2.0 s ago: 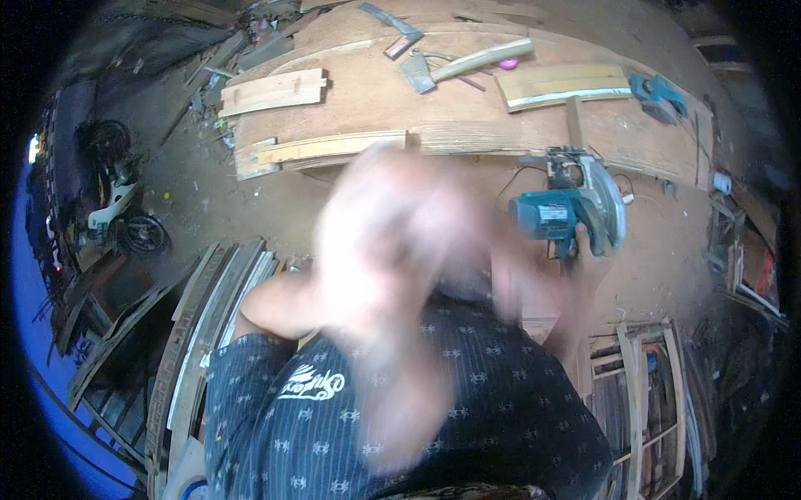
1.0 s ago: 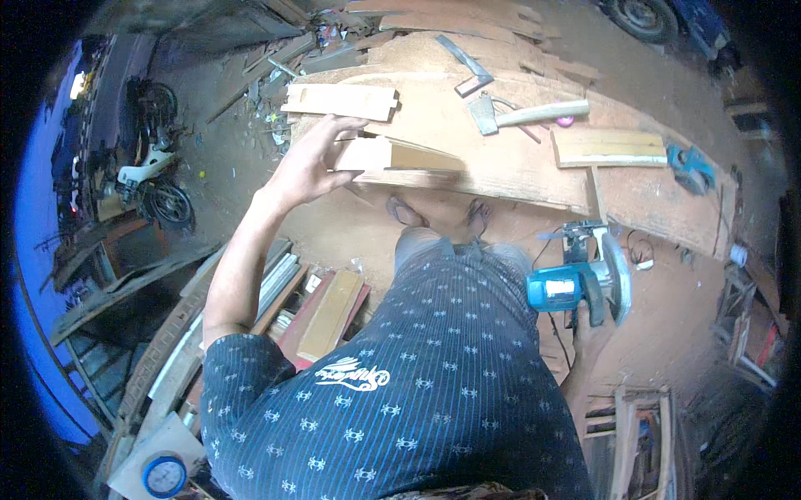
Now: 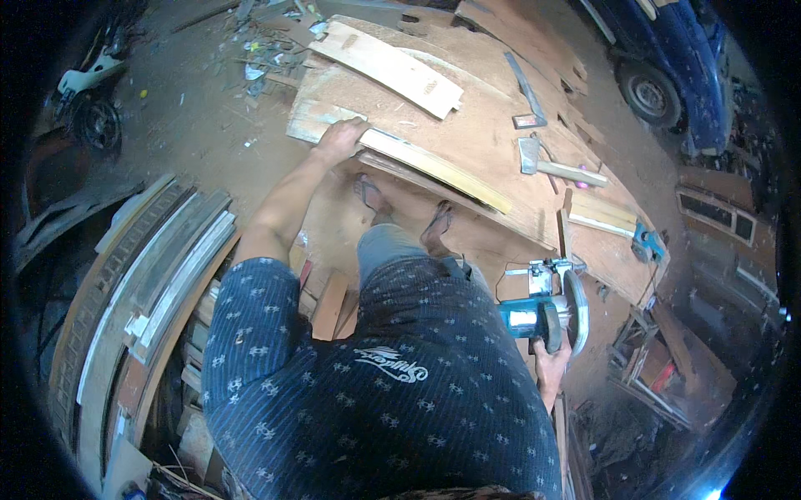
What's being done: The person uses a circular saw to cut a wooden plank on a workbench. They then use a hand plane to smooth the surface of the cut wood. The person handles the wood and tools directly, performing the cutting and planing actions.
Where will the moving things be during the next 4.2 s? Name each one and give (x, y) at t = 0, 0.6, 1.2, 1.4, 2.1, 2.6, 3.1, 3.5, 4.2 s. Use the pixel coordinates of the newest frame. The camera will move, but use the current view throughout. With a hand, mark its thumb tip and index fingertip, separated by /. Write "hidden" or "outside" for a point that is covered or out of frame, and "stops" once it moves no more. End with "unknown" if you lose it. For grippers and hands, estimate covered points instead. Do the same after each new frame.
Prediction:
teal circular saw: (551, 312) (549, 302) (565, 297) (563, 291) (533, 237) (522, 234) (516, 229) (508, 225) (494, 220)
pale wooden plank: (432, 167) (433, 165) (411, 154) (410, 156) (401, 157) stops
left hand: (360, 142)/(367, 125) (370, 150)/(381, 125) (420, 165)/(433, 153) (434, 172)/(444, 152) (501, 218)/(488, 219) (486, 214)/(477, 215) (480, 210)/(470, 208) (470, 206)/(465, 208) (456, 201)/(449, 202)
right hand: (540, 340)/(550, 328) (544, 333)/(554, 319) (560, 320)/(566, 311) (560, 315)/(566, 305) (545, 268)/(546, 253) (536, 264)/(536, 249) (527, 261)/(528, 245) (521, 259)/(521, 244) (505, 254)/(505, 232)

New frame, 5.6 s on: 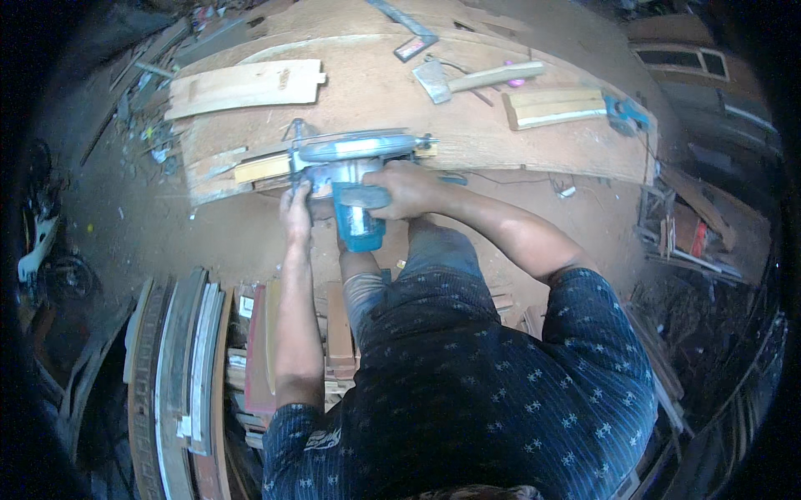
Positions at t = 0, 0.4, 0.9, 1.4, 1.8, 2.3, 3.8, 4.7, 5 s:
teal circular saw: (354, 181) (323, 185) (288, 190) (265, 196) (243, 199) (204, 223) (585, 170) (584, 172) (594, 163)
pale wooden plank: (273, 167) (273, 167) (273, 167) (273, 167) (273, 167) (273, 167) (337, 175) (304, 188) (290, 211)
left hand: (305, 183)/(309, 184) (281, 187)/(284, 193) (255, 193)/(259, 200) (237, 197)/(242, 201) (219, 204)/(225, 210) (180, 238)/(195, 232) (329, 182)/(334, 168) (280, 200)/(294, 176) (273, 221)/(289, 203)
right hand: (374, 213)/(372, 190) (345, 218)/(347, 197) (308, 223)/(312, 202) (278, 227)/(282, 206) (251, 235)/(258, 216) (212, 262)/(211, 234) (561, 149)/(562, 149) (567, 146)/(570, 145) (561, 114)/(568, 118)

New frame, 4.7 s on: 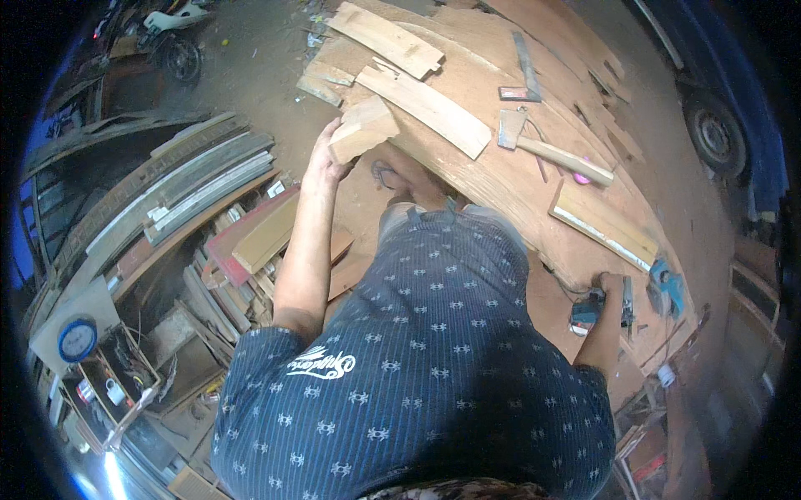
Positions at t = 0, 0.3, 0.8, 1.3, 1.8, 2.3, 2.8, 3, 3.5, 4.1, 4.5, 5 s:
pale wooden plank: (364, 129) (346, 136) (362, 156) (367, 153) (382, 146) (368, 44) (388, 36) stops
thin wooden offcut: (425, 110) (425, 110) (415, 103) (404, 90) (304, 27) stops
yellow plank with white stripe: (603, 225) (603, 225) (603, 225) (603, 225) (603, 225) (603, 225) (602, 228) (601, 227) (603, 237) (600, 101) (415, 188) (446, 137)
left hand: (338, 117)/(359, 112) (325, 128)/(343, 126) (339, 155)/(359, 157) (347, 151)/(366, 151) (359, 149)/(375, 147) (364, 57)/(381, 68) (362, 186)/(351, 191) (354, 185)/(344, 189) (403, 149)/(397, 150) (386, 155)/(386, 158) (386, 203)/(385, 206) (377, 146)/(398, 152)
right hand: (597, 277)/(602, 279) (603, 236)/(609, 246) (449, 140)/(456, 110) (431, 139)/(446, 108) (386, 136)/(411, 113) (526, 142)/(523, 144) (610, 218)/(624, 247) (599, 210)/(592, 232) (616, 243)/(610, 231) (634, 72)/(598, 38) (407, 201)/(408, 169) (448, 123)/(415, 158)

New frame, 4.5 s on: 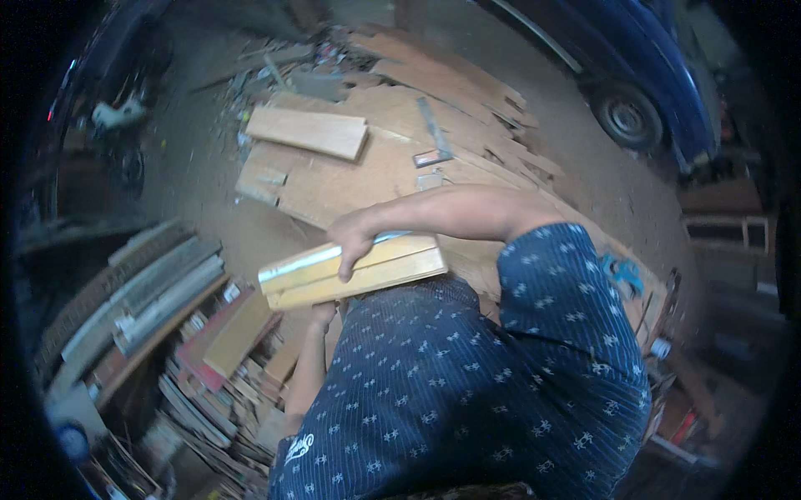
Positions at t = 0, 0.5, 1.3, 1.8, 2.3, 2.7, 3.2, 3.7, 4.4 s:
yellow plank with white stripe: (354, 270) (351, 227) (339, 232) (317, 224) (307, 223) (280, 199) (290, 202) (300, 203) (325, 209)
left hand: (335, 289)/(335, 292) (315, 238)/(335, 239) (336, 215)/(345, 207) (352, 218)/(341, 220) (379, 237)/(375, 205) (288, 191)/(309, 177) (297, 303)/(300, 311) (244, 282)/(253, 284) (311, 322)/(312, 327)
right hand: (349, 283)/(344, 254) (369, 205)/(348, 243) (373, 241)/(374, 208) (393, 255)/(389, 223) (395, 237)/(383, 206) (376, 247)/(376, 205) (351, 228)/(354, 204) (362, 235)/(368, 208) (366, 242)/(370, 216)

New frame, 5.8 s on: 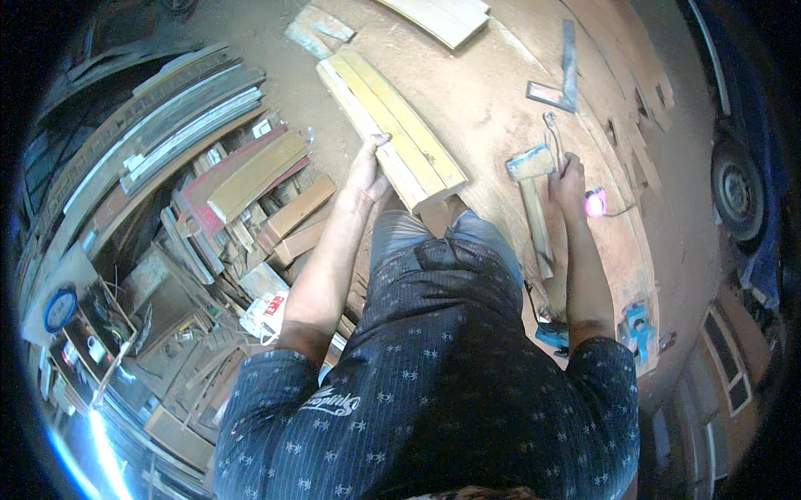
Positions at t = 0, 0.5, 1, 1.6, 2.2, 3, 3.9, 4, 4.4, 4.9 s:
yellow plank with white stripe: (392, 129) (385, 133) (366, 130) (360, 133) (328, 139) (212, 138) (198, 113) (200, 108) (207, 110) (233, 93)
metal pincers with red handle: (554, 144) (610, 155) (586, 123) (341, 143) (302, 119) (262, 60) (253, 67) (257, 68) (249, 80) (266, 67)
left hand: (387, 136)/(400, 129) (380, 141)/(399, 136) (353, 141)/(384, 131) (358, 138)/(378, 135) (309, 120)/(337, 116) (196, 146)/(215, 121) (202, 120)/(205, 103) (202, 116)/(207, 100) (192, 93)/(197, 101) (188, 74)/(189, 81)
right hand: (556, 168)/(569, 155) (606, 203)/(614, 190) (572, 128)/(565, 93) (403, 113)/(349, 108) (325, 80)/(314, 54) (287, 19)/(289, 10) (296, 43)/(300, 33) (305, 51)/(311, 34) (301, 69)/(311, 53) (312, 68)/(325, 55)

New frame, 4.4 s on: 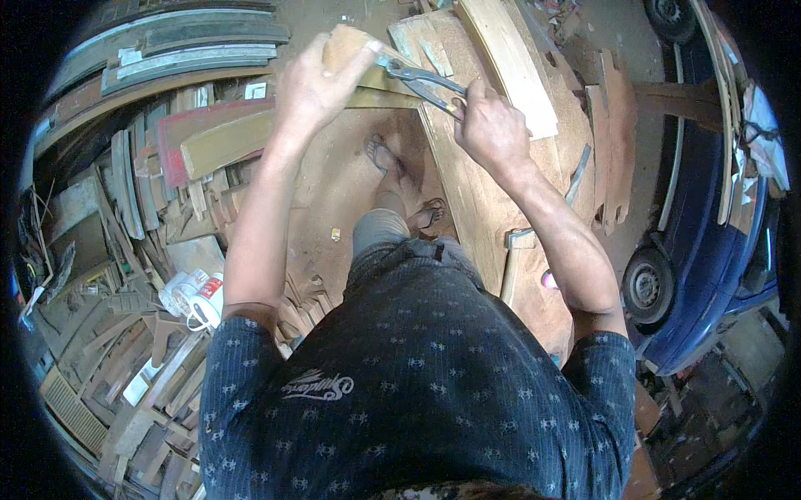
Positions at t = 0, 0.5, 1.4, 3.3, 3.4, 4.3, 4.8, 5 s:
yellow plank with white stripe: (363, 72) (396, 78) (356, 42) (305, 274) (291, 284) (245, 356) (227, 315) (255, 286)
metal pincers with red handle: (423, 82) (423, 74) (379, 72) (421, 160) (382, 162) (168, 307) (379, 213) (471, 211)
left hand: (383, 49)/(340, 47) (397, 27)/(348, 19) (337, 10)/(308, 12) (247, 346)/(251, 324) (252, 348)/(254, 330) (246, 365)/(245, 365) (217, 335)/(207, 326) (233, 311)/(218, 297)
right hand: (460, 107)/(477, 103) (452, 104)/(465, 100) (393, 98)/(404, 84) (380, 166)/(393, 166) (362, 175)/(374, 171) (177, 312)/(180, 299) (377, 226)/(382, 229) (462, 225)/(468, 225)

